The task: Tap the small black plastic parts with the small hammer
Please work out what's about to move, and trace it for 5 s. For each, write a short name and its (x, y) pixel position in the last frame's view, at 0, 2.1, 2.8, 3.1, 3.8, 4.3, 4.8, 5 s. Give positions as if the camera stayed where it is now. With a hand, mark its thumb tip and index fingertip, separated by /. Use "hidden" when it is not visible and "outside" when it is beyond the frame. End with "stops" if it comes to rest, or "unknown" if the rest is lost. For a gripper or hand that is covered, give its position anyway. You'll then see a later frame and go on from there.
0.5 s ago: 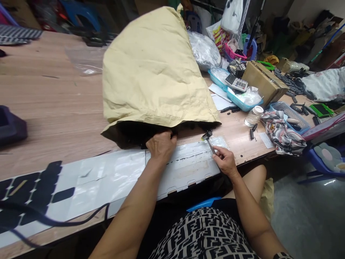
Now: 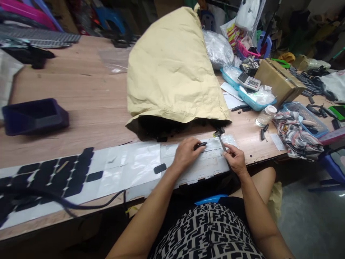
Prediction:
left hand: (203, 145)/(201, 143) (219, 180)/(219, 175) (183, 130)/(182, 124) (184, 130)/(180, 132) (203, 148)/(203, 146) (207, 147)/(207, 143) stops

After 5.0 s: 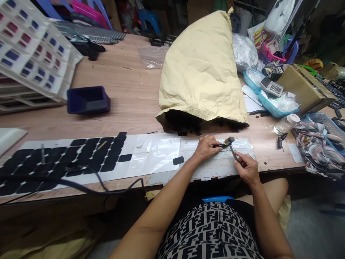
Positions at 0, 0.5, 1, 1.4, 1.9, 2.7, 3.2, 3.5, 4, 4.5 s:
small hammer: (234, 154) (243, 150) (240, 151) (240, 151) (239, 151) (237, 152) (229, 154) (231, 153) (241, 152) (238, 152)
small black plastic part: (220, 145) (232, 177) hidden hidden hidden hidden hidden hidden hidden hidden
small black plastic part: hidden hidden hidden hidden hidden (218, 145) (216, 144) (217, 145) (238, 194) hidden
left hand: (221, 148)/(222, 144) (234, 181)/(235, 177) (228, 182)/(226, 176) (221, 169)/(219, 173) (198, 129)/(193, 132) (218, 147)/(218, 145) (217, 147)/(219, 144) (217, 147)/(219, 143) (234, 193)/(236, 191) (231, 198)/(230, 192)
right hand: (236, 160)/(234, 151) (242, 154)/(241, 147) (240, 156)/(239, 148) (240, 156)/(239, 148) (239, 156)/(238, 148) (238, 158)/(236, 148) (231, 160)/(227, 151) (234, 158)/(231, 150) (241, 155)/(240, 147) (238, 157)/(237, 149)

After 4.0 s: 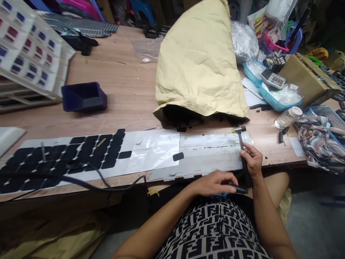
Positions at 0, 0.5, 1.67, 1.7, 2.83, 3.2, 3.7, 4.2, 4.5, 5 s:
small hammer: (242, 147) (239, 147) (236, 147) (235, 147) (237, 144) (243, 145) (241, 146) (241, 146) (240, 146) (235, 147)
small black plastic part: hidden hidden (217, 141) (217, 141) (218, 141) (238, 193) hidden hidden hidden hidden
small black plastic part: hidden hidden hidden hidden hidden hidden hidden hidden (220, 126) (219, 139)
left hand: (235, 188)/(236, 186) (232, 192)/(231, 187) (218, 144)/(217, 140) (218, 144)/(217, 140) (218, 143)/(216, 140) (236, 195)/(234, 192) (232, 198)/(232, 193) (224, 119)/(220, 119) (217, 131)/(215, 130) (217, 142)/(216, 139)

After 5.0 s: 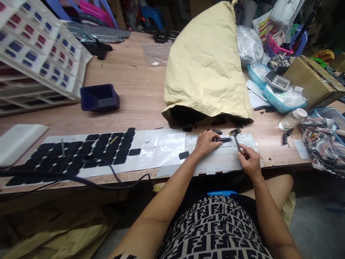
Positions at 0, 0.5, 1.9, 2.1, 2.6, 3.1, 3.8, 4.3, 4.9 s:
small hammer: (238, 147) (231, 148) (247, 147) (246, 147) (244, 146) (227, 148) (240, 145) (245, 145) (240, 146)
small black plastic part: (216, 132) (216, 132) (216, 132) (216, 132) (218, 136) (214, 136) (218, 136) (237, 193) hidden
left hand: (221, 142)/(219, 139) (221, 141)/(220, 138) (233, 189)/(235, 182) (235, 194)/(239, 192) (217, 138)/(216, 135) (218, 138)/(220, 136) (219, 138)/(219, 135) (237, 199)/(235, 196) (232, 192)/(231, 186)
right hand: (238, 152)/(237, 144) (234, 154)/(231, 145) (247, 150)/(245, 143) (246, 150)/(245, 142) (243, 151)/(242, 143) (230, 153)/(226, 144) (239, 148)/(238, 140) (245, 147)/(243, 139) (240, 149)/(239, 141)

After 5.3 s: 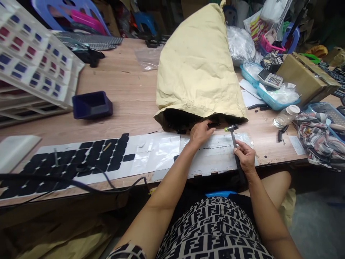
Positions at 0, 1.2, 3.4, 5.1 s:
small hammer: (235, 145) (224, 149) (235, 145) (236, 143)
small black plastic part: (213, 125) (213, 138) hidden hidden
left hand: (214, 129)/(213, 126) (216, 141)/(214, 139) unknown
right hand: (234, 148)/(233, 140) (225, 155)/(222, 145) (234, 150)/(234, 142) (235, 148)/(235, 140)

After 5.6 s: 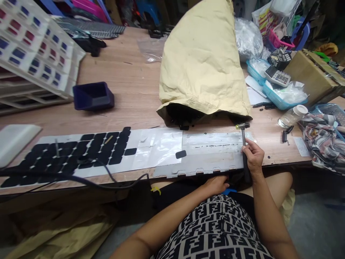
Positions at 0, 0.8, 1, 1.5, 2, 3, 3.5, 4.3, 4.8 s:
small hammer: (244, 143) (242, 143) (242, 144) (242, 143) (235, 146) (239, 142) stops
small black plastic part: hidden hidden hidden (205, 131) (221, 139) (221, 138) (229, 186) hidden hidden
left hand: (230, 186)/(230, 181) (195, 121)/(192, 122) (184, 120)/(178, 119) (206, 134)/(205, 131) (222, 142)/(220, 139) (221, 141)/(220, 138) (230, 190)/(231, 185) (185, 119)/(185, 118) (198, 125)/(198, 123)
right hand: (243, 146)/(243, 138) (241, 147)/(241, 139) (241, 147)/(240, 140) (241, 147)/(240, 139) (236, 153)/(235, 143) (239, 147)/(238, 139) stops

